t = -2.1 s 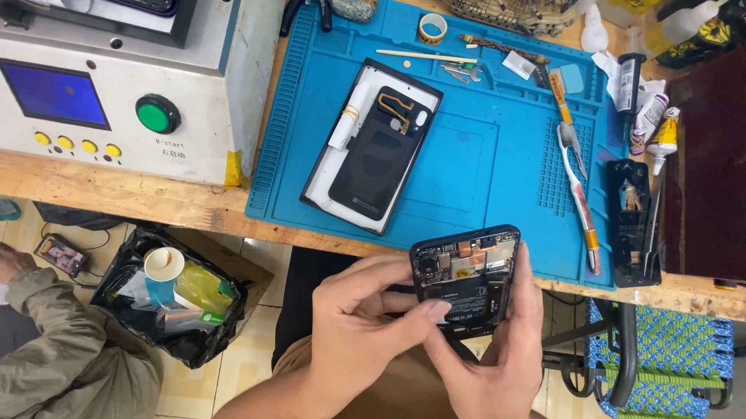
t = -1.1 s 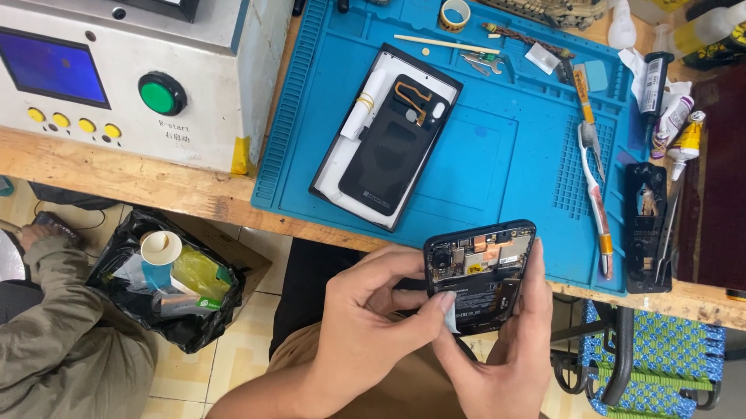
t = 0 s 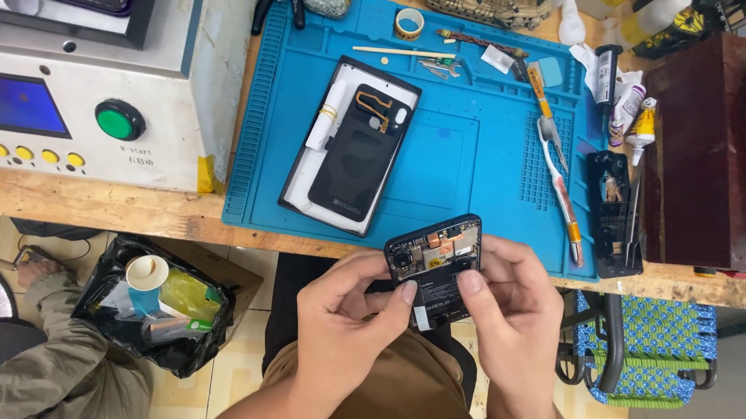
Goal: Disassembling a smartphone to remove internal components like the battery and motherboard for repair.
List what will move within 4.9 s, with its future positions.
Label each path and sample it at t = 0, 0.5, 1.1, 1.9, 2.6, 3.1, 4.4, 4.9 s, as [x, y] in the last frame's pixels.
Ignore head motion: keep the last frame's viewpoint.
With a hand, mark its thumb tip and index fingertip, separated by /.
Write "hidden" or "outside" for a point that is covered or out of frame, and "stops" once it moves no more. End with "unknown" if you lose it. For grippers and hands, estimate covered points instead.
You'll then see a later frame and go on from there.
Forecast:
opened black smartphone: [436, 272] [440, 266] [443, 268] [445, 273] [443, 271] [438, 271] [428, 288] [423, 290]
left hand: [413, 291]/[406, 264] [434, 297]/[420, 260] [430, 300]/[420, 263] [435, 295]/[426, 258] [429, 299]/[420, 264] [426, 298]/[418, 262] [456, 285]/[445, 276] [454, 286]/[442, 274]
right hand: [469, 274]/[477, 243] [463, 271]/[475, 254] [465, 268]/[466, 257] [468, 261]/[466, 265] [468, 269]/[471, 260] [466, 270]/[465, 256] [464, 296]/[472, 265] [460, 300]/[472, 271]

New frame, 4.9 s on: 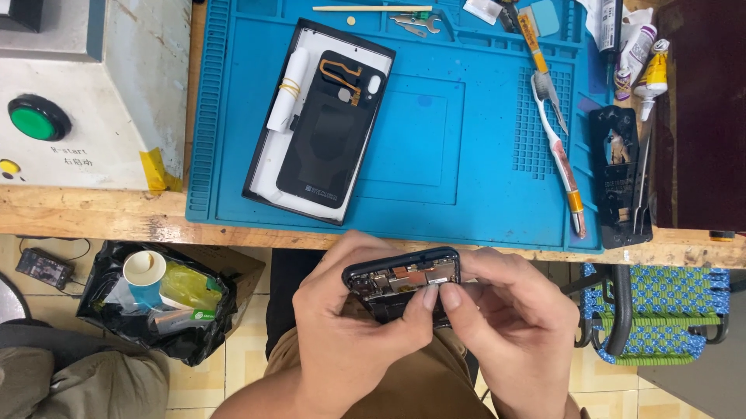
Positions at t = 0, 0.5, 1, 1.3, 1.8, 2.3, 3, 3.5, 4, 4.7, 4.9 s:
opened black smartphone: [403, 286] [400, 279] [444, 258] [449, 258] [444, 265] [447, 262] [453, 267] [455, 274] [455, 276] [427, 284] [425, 281]
left hand: [435, 284]/[422, 270] [426, 277]/[413, 267] [422, 307]/[391, 223] [426, 314]/[384, 247] [417, 293]/[385, 270] [419, 299]/[404, 258] [415, 296]/[407, 270] [415, 296]/[406, 273] [423, 303]/[411, 277] [435, 275]/[431, 246] [433, 276]/[429, 247]
right hand: [448, 292]/[460, 260] [442, 281]/[449, 246] [481, 246]/[497, 208] [487, 239]/[496, 200] [460, 258]/[490, 206] [433, 263]/[487, 211] [434, 277]/[501, 227] [432, 282]/[502, 231] [432, 284]/[499, 235] [460, 279]/[470, 219] [458, 274]/[470, 216]

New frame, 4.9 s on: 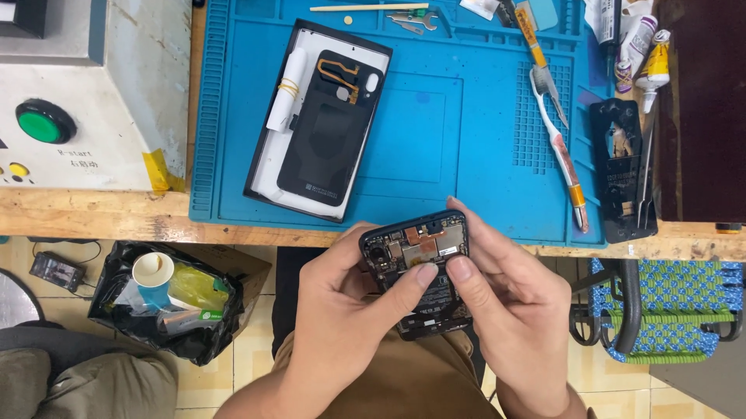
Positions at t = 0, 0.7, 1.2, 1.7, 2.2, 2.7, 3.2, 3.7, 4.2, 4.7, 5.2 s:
opened black smartphone: [420, 274] [416, 278] [415, 282] [409, 285] [417, 279] [419, 275] [430, 252] [473, 143] [459, 105] [456, 136] [448, 136]
left hand: [427, 268]/[423, 240] [418, 276]/[415, 241] [423, 287]/[417, 258] [423, 280]/[418, 252] [425, 271]/[418, 244] [432, 267]/[421, 240] [441, 238]/[431, 215] [390, 281]/[389, 276] [405, 292]/[405, 286] [403, 338]/[404, 320] [342, 183]/[289, 146]
right hand: [453, 267]/[465, 208] [447, 274]/[463, 214] [442, 277]/[458, 225] [437, 281]/[453, 229] [451, 266]/[459, 217] [449, 264]/[460, 213] [473, 258]/[460, 223] [512, 147]/[505, 119] [447, 146]/[504, 74] [436, 169]/[504, 102] [430, 175]/[495, 106]

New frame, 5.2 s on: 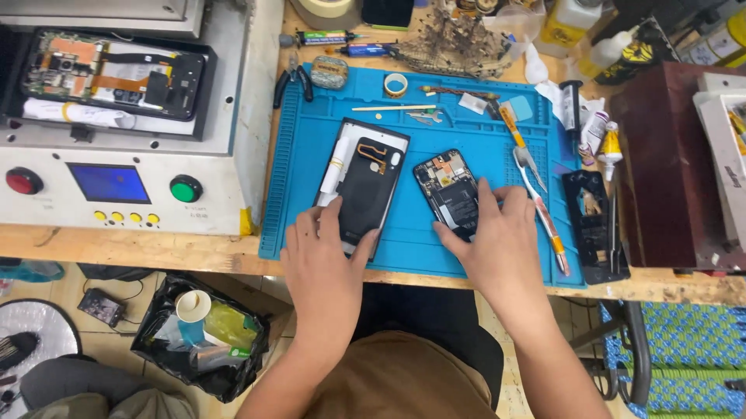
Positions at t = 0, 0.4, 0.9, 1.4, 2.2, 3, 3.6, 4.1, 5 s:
opened black smartphone: [451, 198] [449, 194] [453, 192] [459, 196] [455, 194] [511, 217] [524, 217] [518, 223] [548, 234]
black phone back cover with orange flex cable: [367, 192] [364, 191] [315, 155] [377, 182] [334, 195] [417, 216] [429, 220] [402, 207] [402, 207]
black tray with white lining and paper roll: [359, 189] [359, 189] [359, 189] [359, 189] [359, 189] [359, 189] [359, 189] [341, 190] [316, 180]
small black motherboard cover bracket: hidden hidden [347, 202] [347, 202] [347, 202] [347, 202] [347, 202] [338, 202] [305, 199]
left hand: [374, 231]/[338, 205] [367, 229]/[329, 194] [299, 196]/[284, 183] [370, 214]/[347, 194] [330, 227]/[298, 187] [412, 243]/[391, 193] [429, 248]/[408, 209] [373, 218]/[315, 159] [422, 233]/[385, 173]
right hand: [438, 226]/[485, 177] [440, 227]/[482, 176] [436, 219]/[480, 170] [438, 220]/[490, 175] [437, 217]/[484, 172] [539, 212]/[471, 182] [530, 221]/[506, 183] [519, 228]/[509, 186] [569, 238]/[510, 197]

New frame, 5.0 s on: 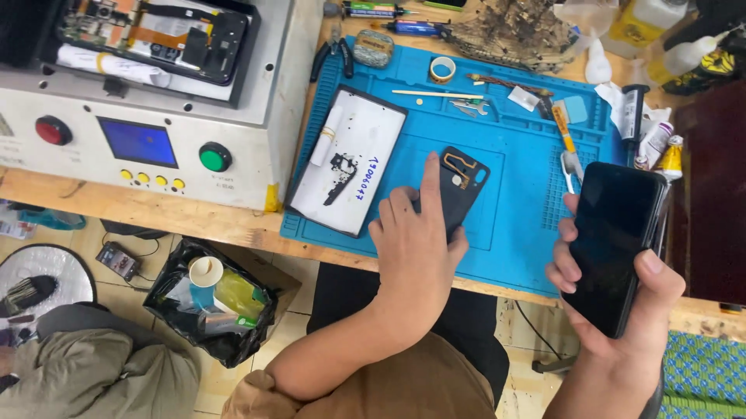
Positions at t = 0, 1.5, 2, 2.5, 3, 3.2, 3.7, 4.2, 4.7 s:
opened black smartphone: [612, 247] [508, 202] stops
small black motherboard cover bracket: [340, 176] [343, 165] [344, 152] [494, 166] [534, 146] [531, 141] [513, 140] [512, 142] [495, 126]
left hand: [459, 227]/[430, 158] [336, 190]/[324, 189] [340, 185]/[334, 183] [515, 206]/[512, 186] [513, 186]/[538, 117] [508, 170]/[528, 129] [499, 167]/[510, 133] [495, 172]/[503, 141] [481, 147]/[488, 116]
right hand: [645, 255]/[570, 200] [472, 206]/[544, 189] [447, 208]/[453, 179] [514, 186]/[503, 172] [557, 157]/[540, 149] [558, 146]/[544, 137] [540, 146]/[529, 129] [540, 146]/[529, 123] [583, 125]/[582, 112]

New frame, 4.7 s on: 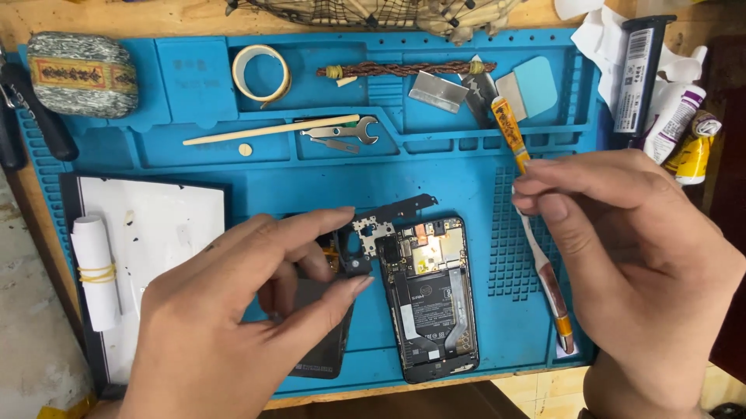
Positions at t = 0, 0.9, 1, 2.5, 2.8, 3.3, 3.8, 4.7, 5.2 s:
black phone back cover with orange flex cable: [315, 303] [315, 303] [315, 303] [315, 303] [298, 344] [313, 304] [320, 284] outside [290, 392]
small black motherboard cover bracket: [375, 228] [410, 248] [410, 248] [402, 240] [400, 220] [413, 194] stops
left hand: [355, 283]/[355, 212] [392, 293]/[389, 234] [392, 295]/[389, 234] outside [337, 358]/[254, 343] [350, 317]/[245, 273] [351, 297]/[250, 269] outside [294, 396]/[282, 298]
right hand: [541, 194]/[540, 164] [460, 254]/[439, 215] [456, 252]/[435, 216] [438, 257]/[421, 237] [451, 260]/[440, 252] [468, 217]/[472, 199] [516, 275]/[525, 259] outside/[422, 410] [488, 291]/[491, 288]

